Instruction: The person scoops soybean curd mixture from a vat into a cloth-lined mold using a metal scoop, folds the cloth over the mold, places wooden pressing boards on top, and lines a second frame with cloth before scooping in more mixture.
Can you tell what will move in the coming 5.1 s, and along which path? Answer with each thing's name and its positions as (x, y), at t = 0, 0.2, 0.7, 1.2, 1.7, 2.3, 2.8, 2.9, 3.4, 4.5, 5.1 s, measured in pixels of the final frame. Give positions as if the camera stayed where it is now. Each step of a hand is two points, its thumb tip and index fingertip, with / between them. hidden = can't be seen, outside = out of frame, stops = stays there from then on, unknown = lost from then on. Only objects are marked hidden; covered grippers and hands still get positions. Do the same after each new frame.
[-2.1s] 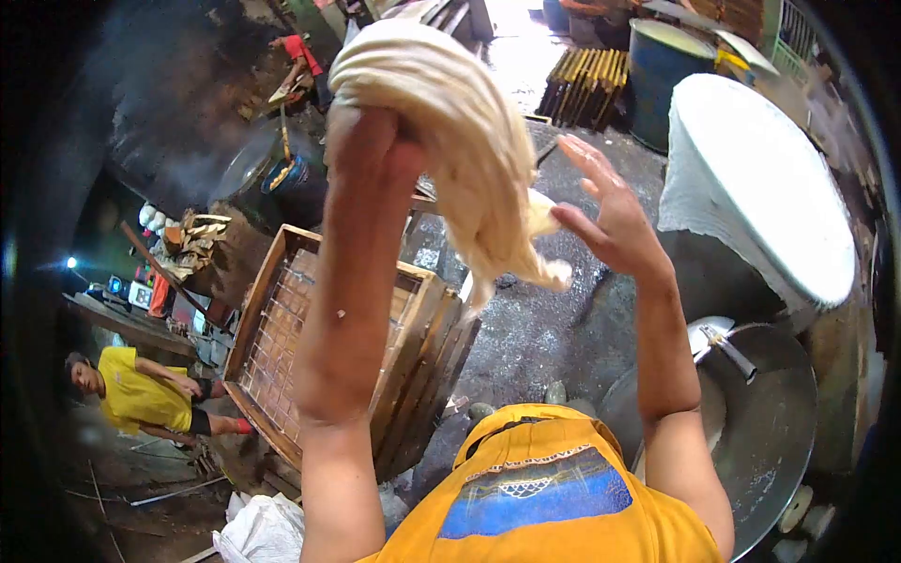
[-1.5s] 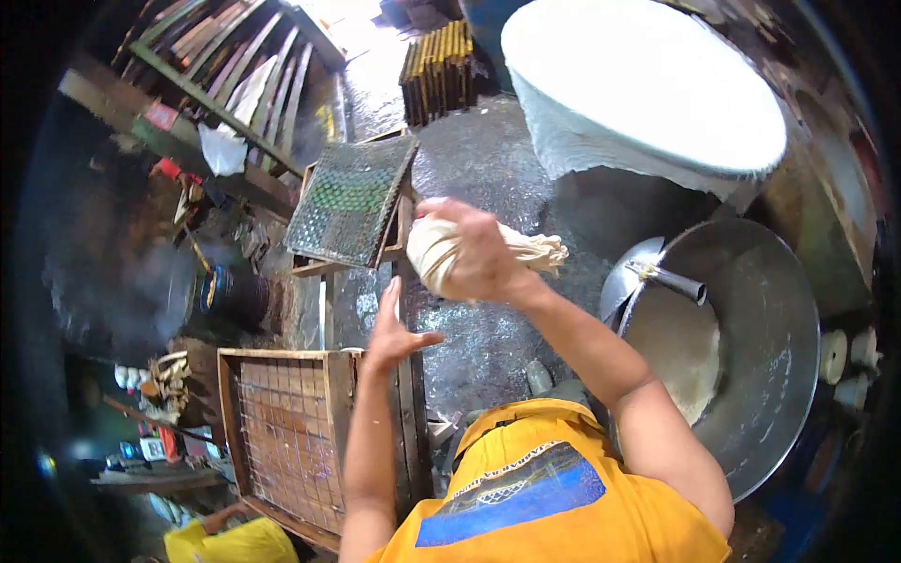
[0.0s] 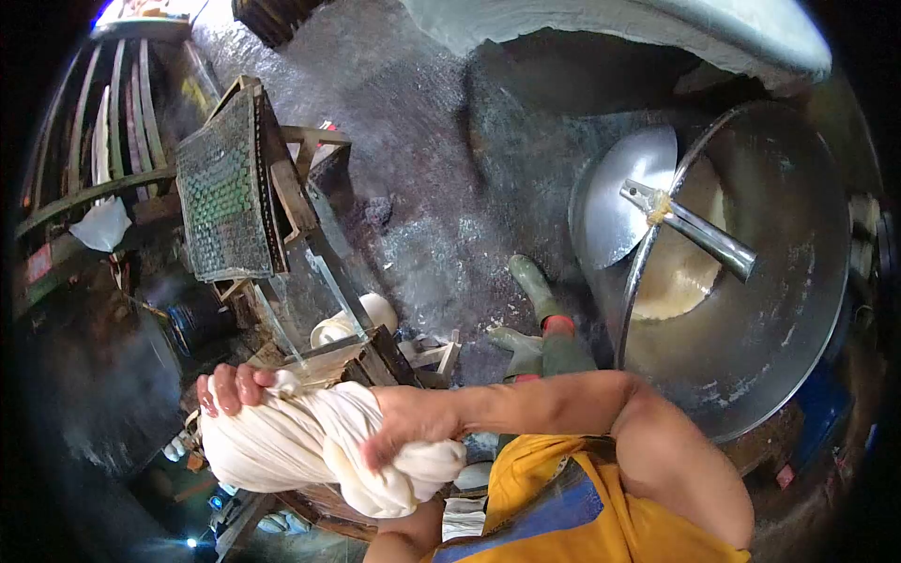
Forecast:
white straining cloth: (321, 443) (325, 408) (380, 319) (366, 339) (371, 479) (412, 562) outside outside outside outside outside
left hand: (219, 407)/(219, 404) (258, 422)/(252, 352) (371, 282)/(352, 273) (336, 359)/(351, 329) (373, 477)/(353, 454) (432, 545)/(402, 541) outside outside outside outside outside
right hand: (362, 466)/(332, 443) (374, 462)/(327, 379) (371, 348)/(376, 323) (385, 366)/(384, 335) (368, 481)/(365, 473) outside outside outside outside (404, 514)/(392, 517) (409, 454)/(399, 456)

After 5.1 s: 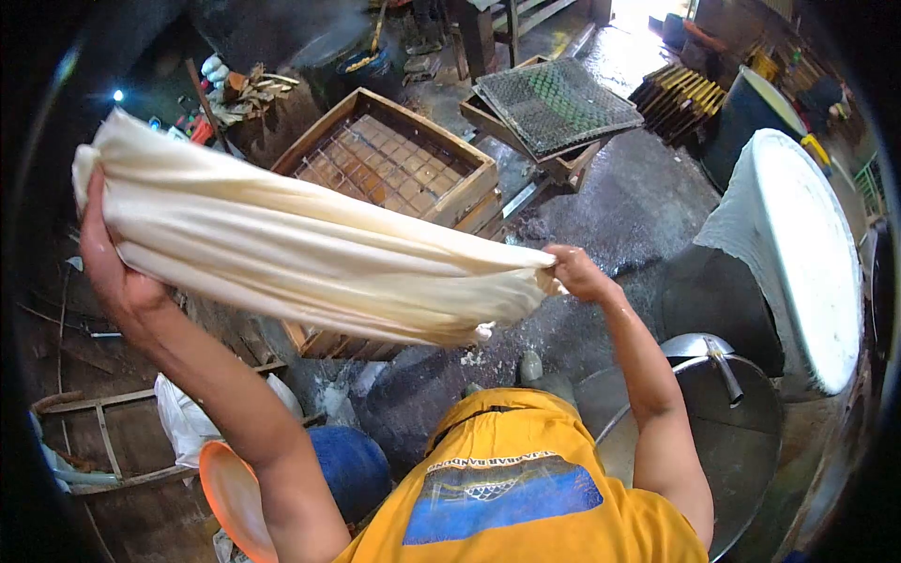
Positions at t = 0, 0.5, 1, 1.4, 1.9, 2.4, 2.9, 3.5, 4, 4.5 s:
white straining cloth: (324, 253) (490, 257) (263, 235) (273, 270) (254, 206) (237, 214) (368, 278) (426, 304) (334, 262) (185, 112)
left hand: (109, 176)/(136, 155) (420, 269)/(395, 183) unknown
right hand: (547, 262)/(540, 254) (419, 129)/(403, 118) (432, 297)/(432, 281) (493, 225)/(487, 211) outside unknown

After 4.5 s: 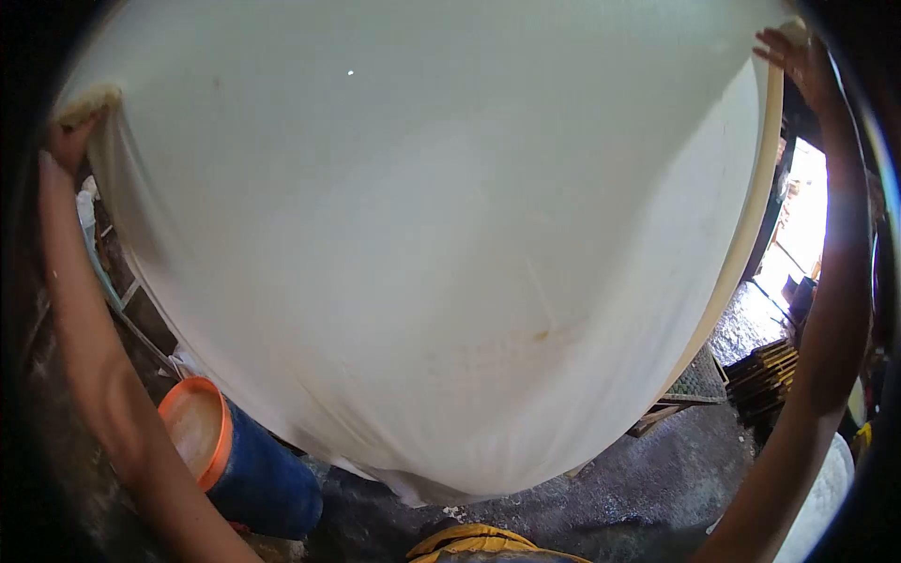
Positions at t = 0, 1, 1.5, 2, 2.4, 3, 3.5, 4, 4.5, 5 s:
white straining cloth: (436, 253) (494, 229) (486, 299) (493, 397) (493, 378) (482, 354) (490, 355) (481, 365) (476, 369) (484, 370)
left hand: (103, 115)/(92, 101) (257, 8)/(261, 10) (316, 151)/(322, 152) (372, 260)/(359, 249) (509, 313)/(511, 293) (573, 357)/(575, 340) (568, 382)/(570, 369) (366, 359)/(376, 367) (339, 337)/(338, 339) (367, 450)/(365, 445)

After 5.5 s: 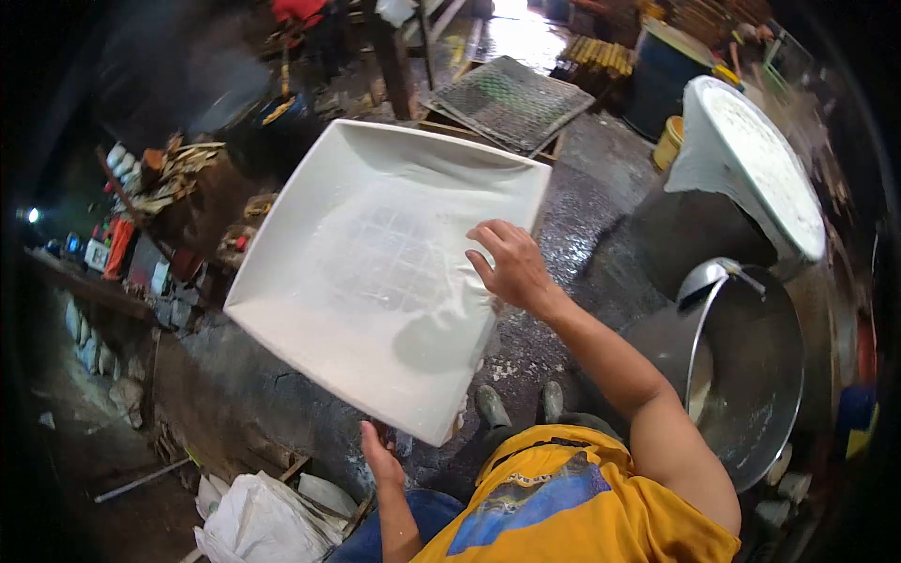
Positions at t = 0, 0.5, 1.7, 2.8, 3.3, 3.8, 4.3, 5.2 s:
round metal scoop with handle: (708, 277) (708, 277) (687, 429) (671, 365) (739, 319) (472, 235) (371, 94) (681, 352)
left hand: (373, 424)/(375, 413) (372, 388)/(368, 384) (702, 293)/(704, 274) (713, 300)/(712, 282) (675, 273)/(655, 250) (456, 326)/(468, 301) (462, 319)/(469, 316) (709, 324)/(706, 301)
right hand: (476, 259)/(480, 243) (729, 287)/(735, 276) (684, 424)/(681, 429) (700, 401)/(696, 406) (769, 366)/(770, 371) (563, 292)/(575, 297) (443, 141)/(452, 135) (706, 338)/(704, 340)

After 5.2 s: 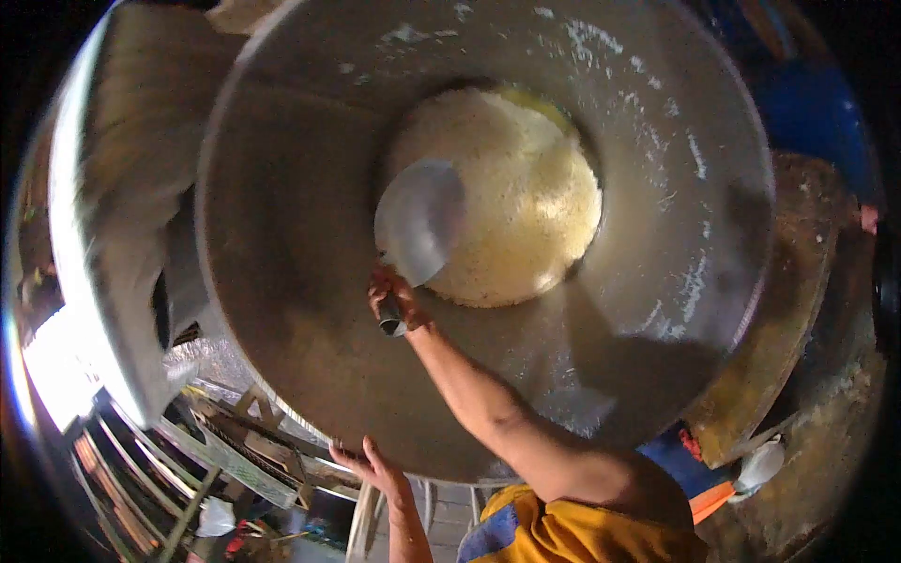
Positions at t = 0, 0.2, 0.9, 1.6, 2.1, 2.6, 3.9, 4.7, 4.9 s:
round metal scoop with handle: (420, 222) (423, 231) (568, 226) (249, 411) outside outside (565, 221) (360, 261) (299, 501)
left hand: (367, 440)/(334, 439) (372, 427)/(331, 437) (375, 430)/(330, 441) (370, 517)/(339, 514) outside outside (377, 443)/(354, 454) (416, 458)/(388, 448) (411, 516)/(388, 511)
right hand: (381, 268)/(386, 277) (392, 261)/(396, 266) (539, 281)/(541, 283) (428, 480)/(433, 477) outside outside (535, 268)/(538, 272) (481, 362)/(490, 364) (420, 531)/(424, 532)

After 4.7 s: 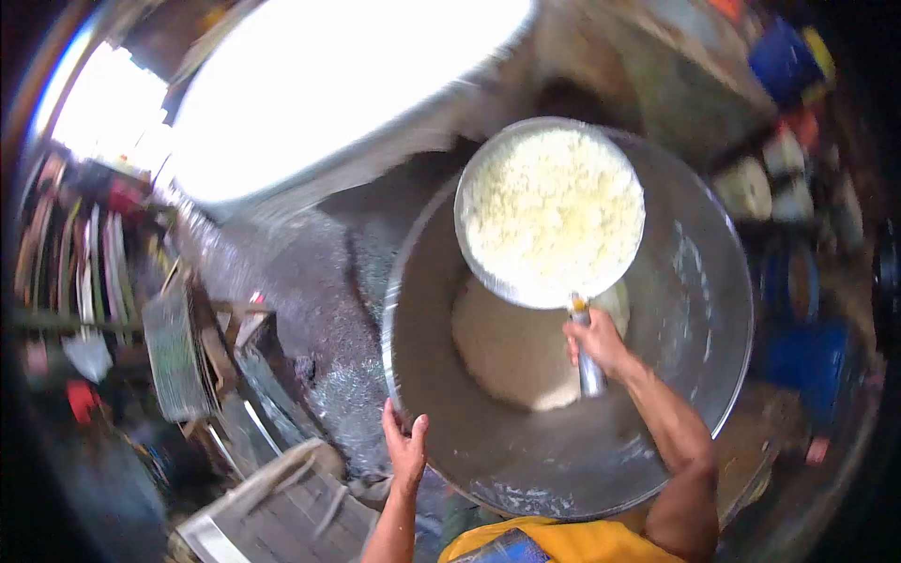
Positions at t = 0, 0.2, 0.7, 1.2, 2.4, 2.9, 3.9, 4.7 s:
round metal scoop with handle: (549, 213) (332, 337) outside (166, 560) (616, 319) (527, 273) (548, 382) outside
left hand: (419, 420)/(387, 403) (352, 491)/(319, 477) outside outside (390, 380)/(357, 365) (416, 373)/(394, 363) (397, 399)/(373, 390) outside/(399, 562)
right hand: (567, 327)/(572, 332) (443, 455)/(449, 456) outside (191, 556)/(186, 552) (575, 331)/(577, 331) (525, 323)/(526, 322) (585, 459)/(587, 453) outside

